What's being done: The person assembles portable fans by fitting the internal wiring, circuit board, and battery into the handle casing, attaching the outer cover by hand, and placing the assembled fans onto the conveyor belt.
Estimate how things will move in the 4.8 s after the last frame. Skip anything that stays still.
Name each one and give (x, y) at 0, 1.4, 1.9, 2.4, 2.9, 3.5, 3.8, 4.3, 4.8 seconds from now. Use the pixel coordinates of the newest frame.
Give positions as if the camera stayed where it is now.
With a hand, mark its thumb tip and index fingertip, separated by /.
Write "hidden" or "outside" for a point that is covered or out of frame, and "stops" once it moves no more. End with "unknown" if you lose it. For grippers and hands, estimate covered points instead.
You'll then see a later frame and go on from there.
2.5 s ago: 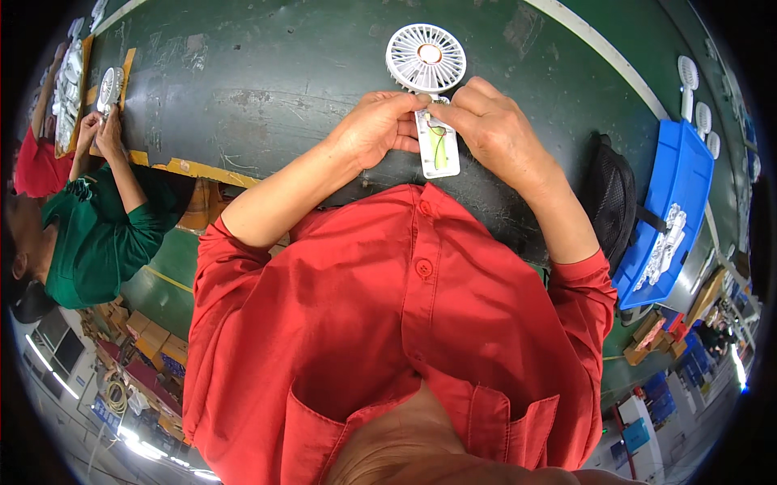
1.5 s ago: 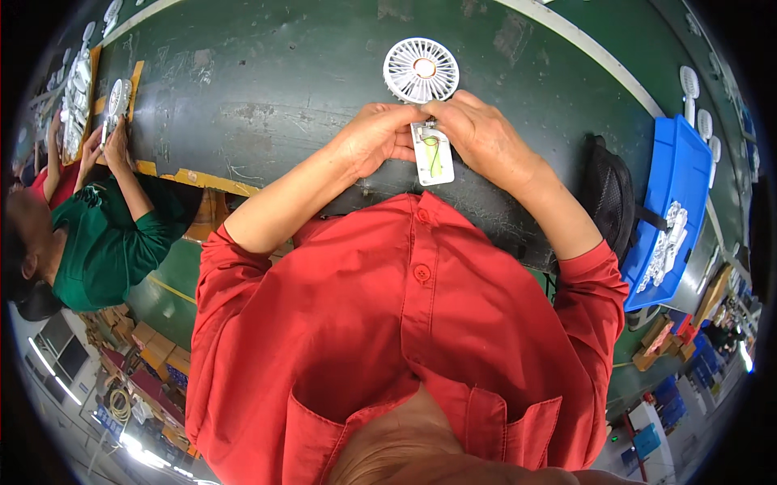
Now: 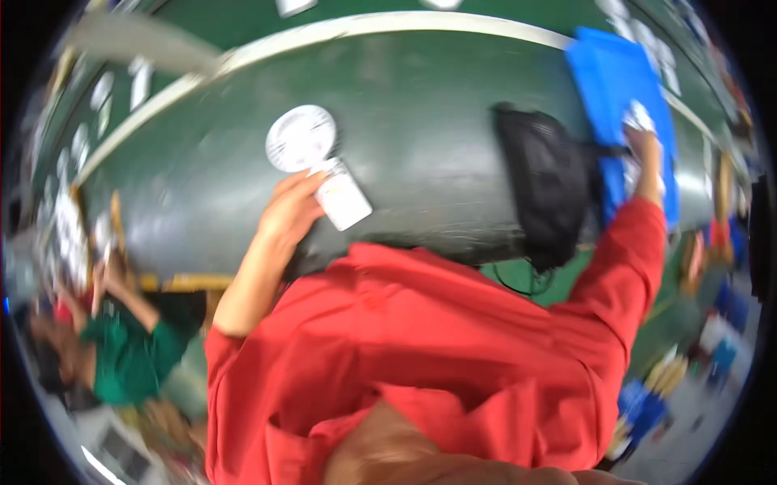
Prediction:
white portable fan: (318, 165) (265, 176) (260, 180) (262, 181) (263, 179) (270, 177) (268, 177) (271, 183) (301, 163)
white handle cover: hidden (384, 265) (379, 222) (283, 204) (295, 196) (299, 196) (296, 196) (303, 214) (324, 199)
left hand: (330, 165)/(342, 161) (331, 169)/(342, 165) (333, 156)/(346, 155) (333, 181)/(351, 160) (335, 183)/(351, 160) (344, 171)/(356, 162) (338, 173)/(351, 162) (337, 199)/(347, 177) (364, 207)/(360, 155)
right hand: (645, 156)/(647, 155) (415, 263)/(406, 253) (430, 244)/(411, 204) (356, 204)/(341, 161) (360, 204)/(347, 164) (364, 208)/(348, 167) (363, 213)/(347, 170) (347, 218)/(369, 199) (361, 182)/(360, 172)

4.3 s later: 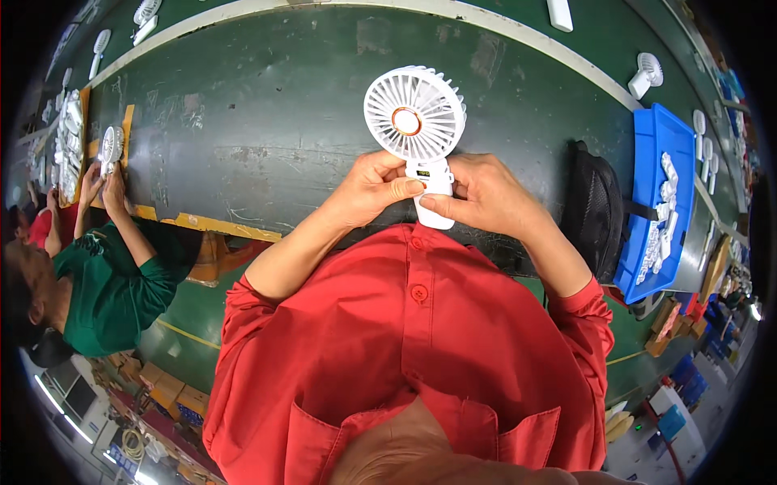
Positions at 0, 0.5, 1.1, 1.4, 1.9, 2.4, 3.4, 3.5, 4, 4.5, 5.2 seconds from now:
white portable fan: (422, 150) (477, 143) (486, 135) (491, 137) (486, 60) outside outside stops
white handle cover: (432, 194) (469, 187) (475, 179) (478, 178) (489, 108) outside (579, 8) stops
white portable fan: outside outside outside outside outside outside (209, 88) (225, 122) (292, 176) (430, 127) (443, 150)
white portable fan: (146, 21) (146, 21) (146, 21) (146, 21) (146, 21) (146, 21) (146, 21) (146, 21) (146, 21) outside (220, 10)
left hand: (417, 181)/(430, 161) (442, 197)/(447, 143) (444, 191)/(447, 139) (445, 194)/(450, 144) (454, 125)/(449, 85) outside (261, 117)/(266, 100) (291, 152)/(297, 130) (297, 166)/(312, 149) (216, 6)/outside (208, 32)/(208, 16)
right hand: (426, 204)/(448, 190) (444, 171)/(439, 159) (449, 170)/(440, 152) (452, 172)/(439, 153) (461, 133)/(445, 112) (542, 6)/outside (335, 81)/(339, 54) (313, 81)/(322, 43) (320, 136)/(312, 92) (480, 127)/(484, 83) (494, 162)/(515, 133)

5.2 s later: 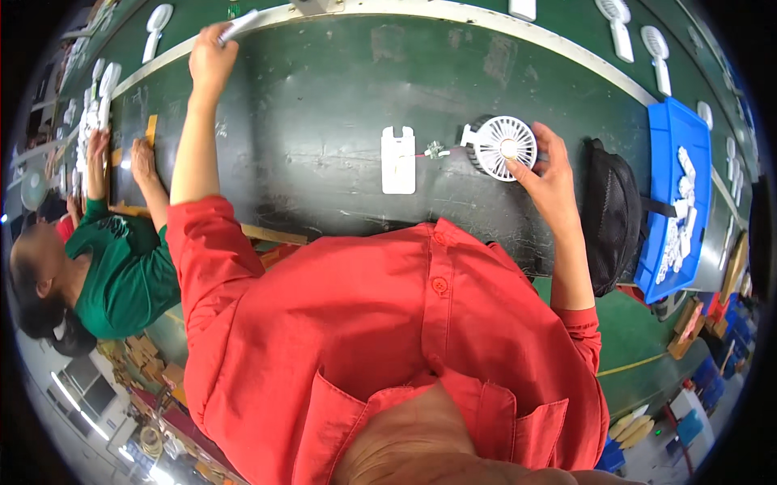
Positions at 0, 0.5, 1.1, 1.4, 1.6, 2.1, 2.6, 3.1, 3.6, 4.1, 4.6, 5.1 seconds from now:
white portable fan: (464, 152) (460, 153) (472, 167) (466, 180) (475, 170) (471, 177) (463, 167) (432, 120) (444, 140) stops
white portable fan: (239, 21) (253, 124) stops
left hand: (228, 42)/(227, 26) (243, 165)/(238, 162) (411, 165)/(408, 149) (422, 149)/(436, 151) (432, 155)/(446, 162) (449, 185)/(459, 183) (447, 174)/(451, 180) (418, 118)/(438, 124) (439, 136)/(456, 138) (446, 147)/(454, 148) stops
right hand: (513, 162)/(533, 133) (500, 169)/(524, 135) (532, 165)/(531, 122) (518, 170)/(501, 132) (523, 151)/(510, 116) (503, 141)/(490, 111) (491, 130)/(475, 99) (473, 138)/(478, 110) (473, 141)/(471, 125) (468, 158)/(462, 144) (471, 164)/(460, 155) (475, 163)/(463, 151)

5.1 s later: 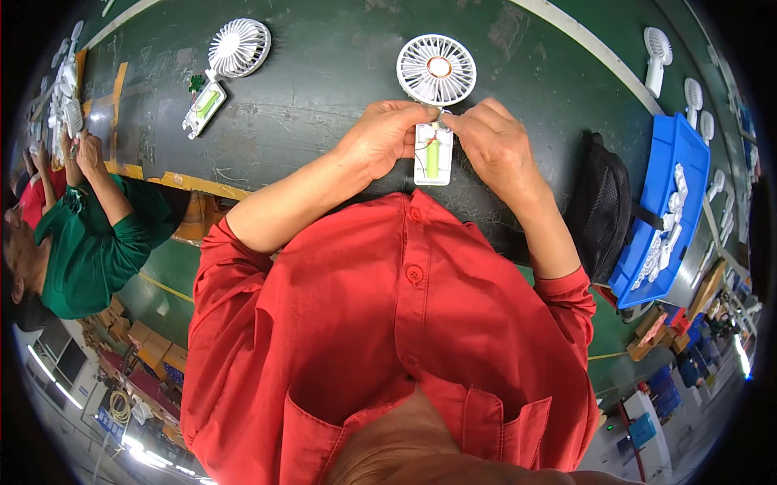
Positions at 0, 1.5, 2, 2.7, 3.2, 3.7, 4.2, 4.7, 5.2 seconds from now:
white portable fan: (435, 109) (437, 110) (436, 110) (415, 102) (434, 107) (429, 104) (444, 105) stops
white handle cover: hidden hidden hidden hidden (681, 185) (632, 95) (497, 154) (508, 148) (484, 152)
left hand: (433, 108)/(441, 116) (439, 114)/(444, 122) (439, 115)/(443, 121) (415, 106)/(422, 107) (438, 114)/(441, 116) (433, 109)/(439, 112) (452, 111)/(453, 114) (438, 132)/(454, 116) (438, 135)/(453, 118)
right hand: (463, 135)/(451, 119) (463, 141)/(453, 124) (443, 155)/(447, 150) (660, 156)/(663, 151) (679, 196)/(686, 188) (646, 118)/(650, 95) (508, 182)/(517, 147) (512, 177)/(528, 146) (481, 187)/(501, 151)

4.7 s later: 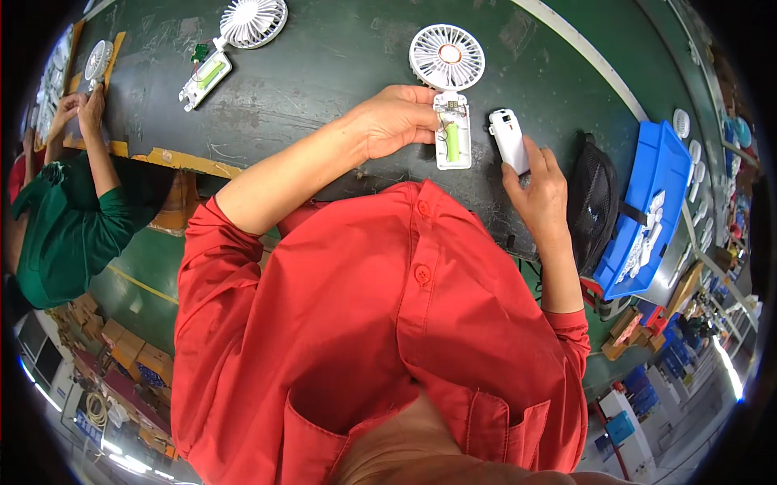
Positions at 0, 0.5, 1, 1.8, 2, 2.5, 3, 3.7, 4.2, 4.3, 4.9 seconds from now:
white handle cover: (509, 141) (491, 141) (465, 140) (463, 135) stops
left hand: (446, 120)/(460, 107) (446, 123)/(460, 109) (438, 125)/(465, 107) (468, 126)/(472, 122) (465, 121)/(471, 120) (463, 121)/(469, 118) (468, 125)/(471, 121) (463, 126)/(469, 123) (461, 120)/(467, 117) (460, 118)/(465, 115) (464, 129)/(468, 120)
right hand: (511, 169)/(527, 140) (484, 175)/(506, 141) (459, 172)/(480, 134) (463, 170)/(473, 130) (463, 170)/(472, 131) (458, 171)/(470, 132) (465, 171)/(476, 127) (465, 176)/(471, 130) (467, 169)/(473, 122) (469, 169)/(477, 122) (465, 171)/(470, 128)

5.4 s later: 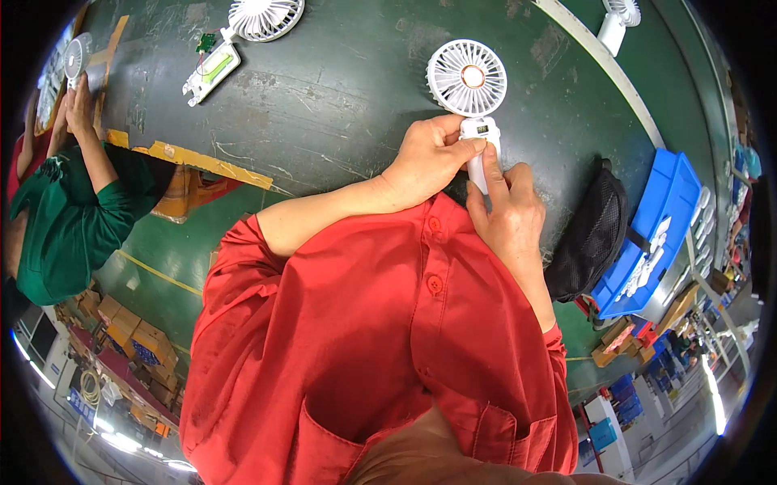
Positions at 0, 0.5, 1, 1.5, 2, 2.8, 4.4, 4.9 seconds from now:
white portable fan: (476, 118) (479, 144) (498, 128) (525, 117) outside outside stops
white handle cover: (482, 154) (495, 191) (501, 174) (544, 168) (543, 2) (632, 8) stops
white portable fan: hidden hidden hidden hidden hidden hidden (520, 84) (513, 154)
left hand: (480, 143)/(487, 136) (466, 175)/(480, 156) (477, 181)/(492, 128) (507, 147)/(515, 126) (437, 52)/(439, 21) (434, 5)/(439, 4) (418, 114)/(443, 91) (456, 142)/(461, 133)
right hand: (476, 190)/(487, 148) (474, 188)/(486, 173) (480, 158)/(474, 143) (531, 136)/(495, 122) (501, 9)/(494, 5) outside (527, 61)/(523, 14) (508, 113)/(512, 63)

